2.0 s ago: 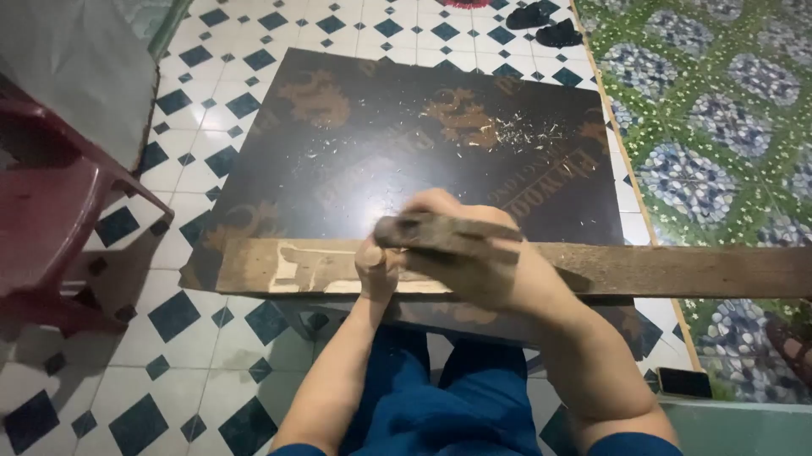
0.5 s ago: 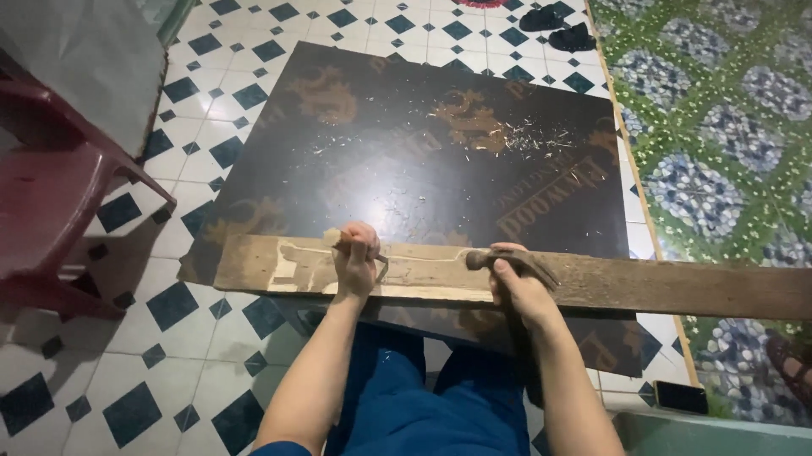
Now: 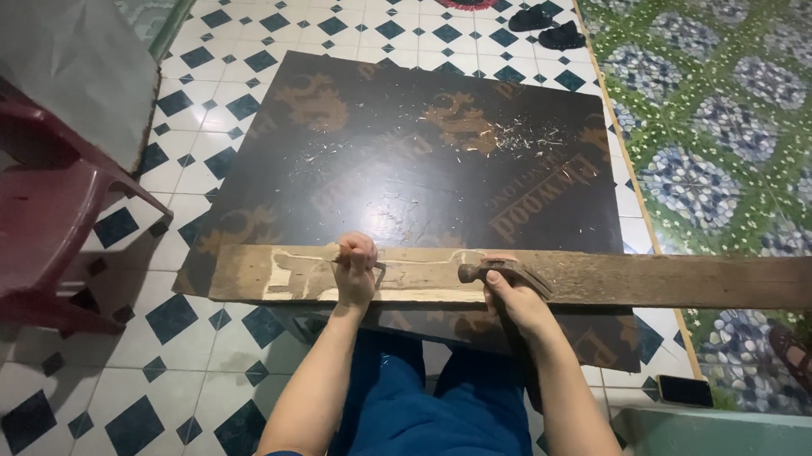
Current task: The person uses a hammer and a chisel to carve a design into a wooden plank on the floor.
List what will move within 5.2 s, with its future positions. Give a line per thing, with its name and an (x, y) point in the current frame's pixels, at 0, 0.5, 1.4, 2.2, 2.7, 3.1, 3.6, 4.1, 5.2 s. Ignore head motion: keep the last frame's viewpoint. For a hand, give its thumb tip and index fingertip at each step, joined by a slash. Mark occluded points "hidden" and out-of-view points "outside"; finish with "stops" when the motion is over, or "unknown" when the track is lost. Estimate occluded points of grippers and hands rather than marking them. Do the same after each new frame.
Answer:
claw hammer with dark handle: (502, 279) (470, 253) (465, 254) (517, 314) (502, 314) (416, 219) (446, 248) (512, 293) (465, 265)
wooden-handled chisel: (355, 260) (362, 255) (337, 243) (347, 246) (363, 247) (380, 240) (339, 237) (355, 250) (383, 266)
left hand: (354, 246)/(364, 257) (387, 236)/(376, 259) (324, 213)/(337, 238) (337, 223)/(356, 246) (381, 227)/(378, 250) (406, 232)/(394, 234) (304, 218)/(340, 233) (380, 230)/(372, 254) (413, 247)/(400, 262)
right hand: (491, 271)/(488, 306) (431, 258)/(433, 233) (420, 271)/(447, 266) (490, 323)/(507, 338) (466, 322)/(486, 313) (368, 234)/(388, 226) (401, 265)/(432, 260) (474, 302)/(486, 288) (419, 279)/(438, 266)

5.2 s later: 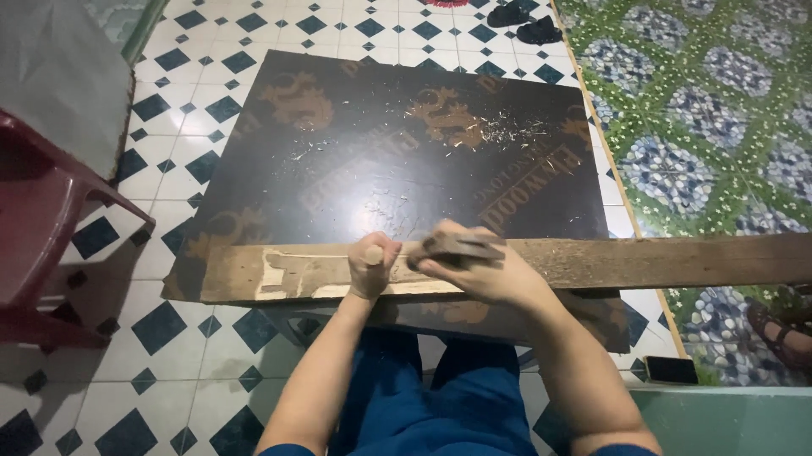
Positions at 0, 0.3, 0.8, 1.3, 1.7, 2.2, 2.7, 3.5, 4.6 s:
claw hammer with dark handle: (457, 250) (396, 245) (421, 248) (484, 241) (481, 244) (480, 255) (479, 253) (481, 253) (486, 257)
wooden-handled chisel: (374, 257) (366, 247) (354, 232) (349, 236) (358, 242) (365, 245) (372, 242) (333, 231) (362, 234)
left hand: (404, 237)/(391, 253) (398, 237)/(386, 246) (391, 230)/(381, 229) (367, 219)/(365, 235) (379, 222)/(374, 243) (388, 229)/(378, 251) (392, 230)/(383, 245) (347, 206)/(345, 227) (350, 225)/(372, 230)
right hand: (412, 264)/(430, 252) (371, 270)/(368, 252) (393, 273)/(398, 250) (457, 235)/(471, 257) (455, 236)/(469, 253) (451, 247)/(469, 249) (450, 247)/(469, 245) (449, 249)/(472, 258) (456, 261)/(478, 273)

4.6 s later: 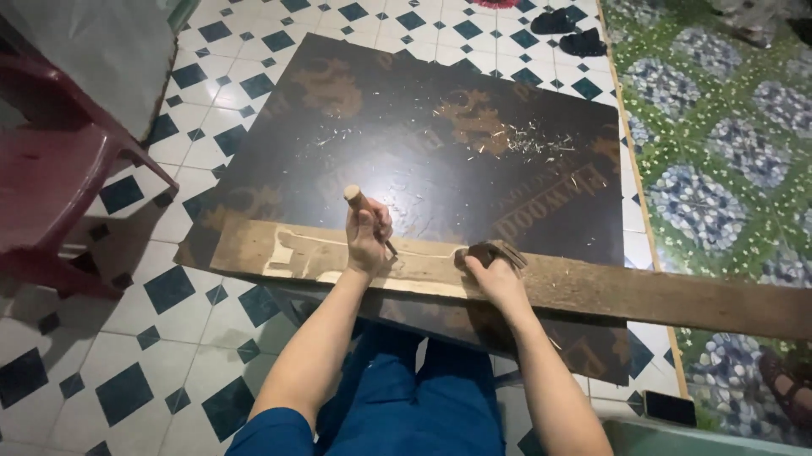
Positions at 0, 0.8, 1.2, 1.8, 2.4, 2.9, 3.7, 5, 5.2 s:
claw hammer with dark handle: (491, 256) (489, 252) (433, 174) (494, 209) (524, 274) (517, 272) (435, 214) (515, 293) (516, 293)
wooden-handled chisel: (369, 218) (388, 213) (399, 219) (370, 225) (363, 230) (363, 232) (394, 234) (364, 219) (366, 219)
left hand: (359, 208)/(380, 215) (374, 197)/(396, 227) (399, 205)/(402, 244) (360, 206)/(375, 214) (328, 223)/(372, 238) (333, 223)/(367, 237) (397, 238)/(413, 240) (356, 203)/(360, 196) (363, 204)/(366, 199)
right hand: (460, 256)/(481, 272) (452, 260)/(483, 270) (386, 183)/(410, 173) (447, 218)/(460, 204) (497, 270)/(492, 264) (487, 265)/(487, 258) (385, 225)/(399, 209) (490, 295)/(504, 329) (494, 300)/(506, 320)

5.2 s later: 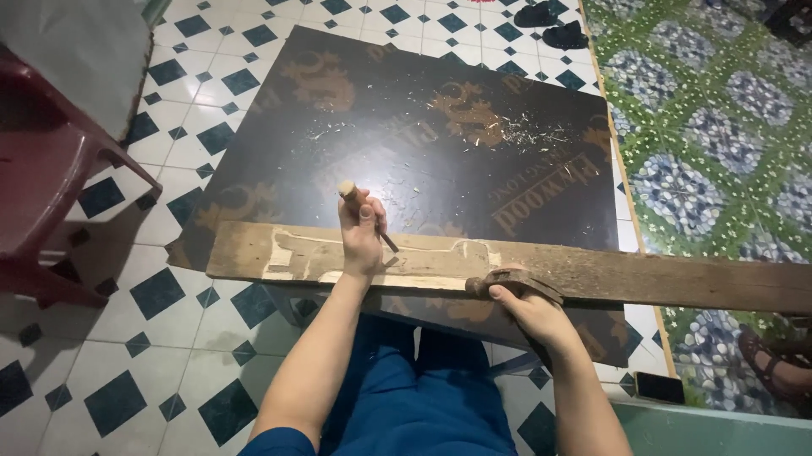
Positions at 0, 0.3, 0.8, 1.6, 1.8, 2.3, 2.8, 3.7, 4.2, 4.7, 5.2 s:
claw hammer with dark handle: (516, 285) (513, 285) (509, 285) (453, 197) (440, 185) (408, 172) (446, 184) (486, 267) (488, 268) (489, 268) (436, 184)
wooden-handled chisel: (367, 217) (371, 220) (374, 220) (388, 211) (385, 208) (389, 217) (373, 222) (365, 224) (368, 226) (369, 230) (386, 231)
left hand: (364, 202)/(365, 196) (365, 205)/(370, 198) (372, 208)/(376, 199) (402, 211)/(402, 208) (398, 208)/(399, 206) (406, 212)/(401, 213) (373, 201)/(377, 207) (343, 205)/(370, 207) (350, 214)/(372, 227) (348, 222)/(372, 232) (383, 226)/(392, 229)
right hand: (496, 293)/(507, 312) (492, 289)/(504, 321) (477, 287)/(481, 292) (406, 214)/(415, 188) (390, 207)/(406, 184) (367, 190)/(393, 180) (395, 202)/(423, 205) (466, 261)/(474, 296) (468, 260)/(475, 292) (472, 260)/(474, 284) (389, 202)/(400, 172)

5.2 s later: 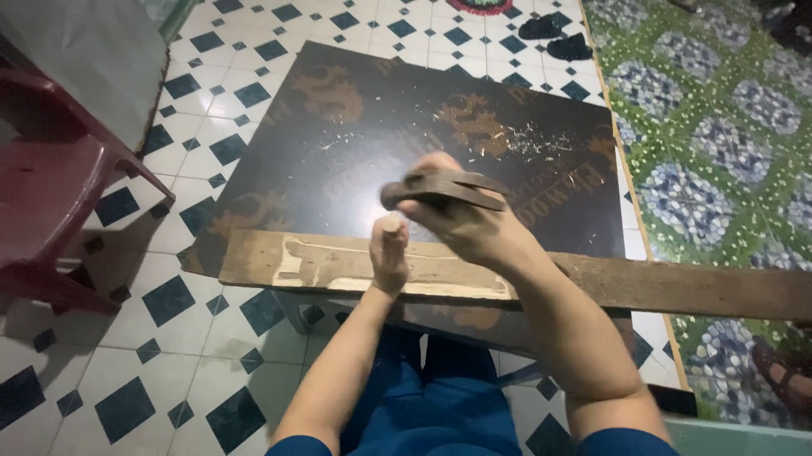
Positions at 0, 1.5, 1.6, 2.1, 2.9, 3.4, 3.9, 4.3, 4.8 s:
claw hammer with dark handle: (444, 191) (434, 172) (428, 195) (430, 203) (433, 206) (452, 179) (450, 205) (547, 235) (546, 252)
wooden-handled chisel: (393, 237) (393, 230) (391, 232) (393, 239) (393, 241) (400, 235) (410, 236) (356, 223) (378, 216)
left hand: (391, 233)/(400, 235) (408, 224)/(403, 227) (406, 224)/(401, 225) (405, 233)/(402, 225) (407, 232)/(404, 226) (414, 229)/(412, 230) (421, 230)/(419, 237) (344, 203)/(345, 199) (391, 210)/(380, 195)
right hand: (398, 209)/(409, 180) (391, 184)/(417, 182) (398, 205)/(403, 204) (391, 213)/(418, 205) (393, 216)/(421, 203) (401, 187)/(419, 189) (423, 232)/(432, 212) (506, 241)/(515, 250) (508, 259)/(511, 247)

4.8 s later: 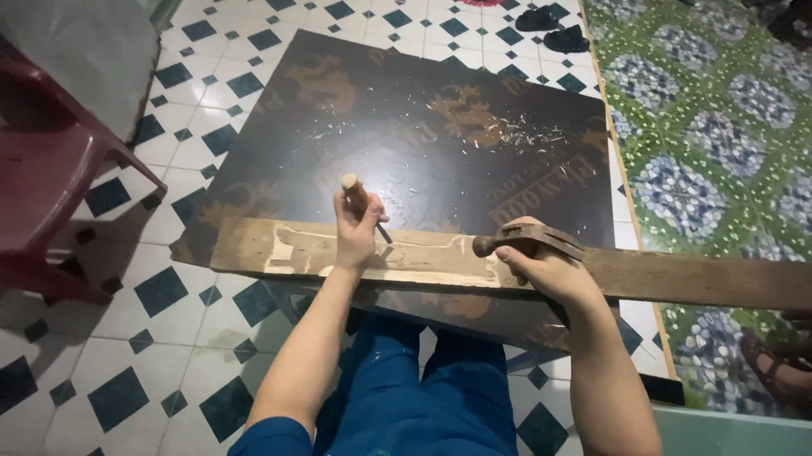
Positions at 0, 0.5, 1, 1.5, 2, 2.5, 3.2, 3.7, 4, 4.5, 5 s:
claw hammer with dark handle: (529, 242) (524, 250) (522, 254) (519, 253) (509, 240) (500, 225) (436, 151) (434, 174) (437, 188) (447, 183) (450, 181)
wooden-handled chisel: (363, 206) (379, 210) (383, 210) (396, 207) (394, 210) (397, 209) (403, 212) (393, 217) (393, 219) (394, 224) (399, 228)
left hand: (376, 201)/(365, 186) (392, 205)/(379, 188) (397, 207)/(385, 192) (412, 211)/(402, 193) (408, 215)/(397, 195) (413, 216)/(402, 195) (421, 217)/(410, 199) (408, 221)/(408, 218) (409, 215)/(410, 218) (418, 224)/(408, 222) (421, 223)/(413, 224)
right hand: (491, 249)/(496, 238) (488, 255)/(494, 243) (486, 260)/(491, 246) (484, 263)/(491, 247) (470, 247)/(479, 225) (461, 229)/(471, 212) (392, 164)/(408, 161) (396, 190)/(410, 188) (400, 200)/(416, 194) (398, 188)/(424, 192) (402, 192)/(427, 181)

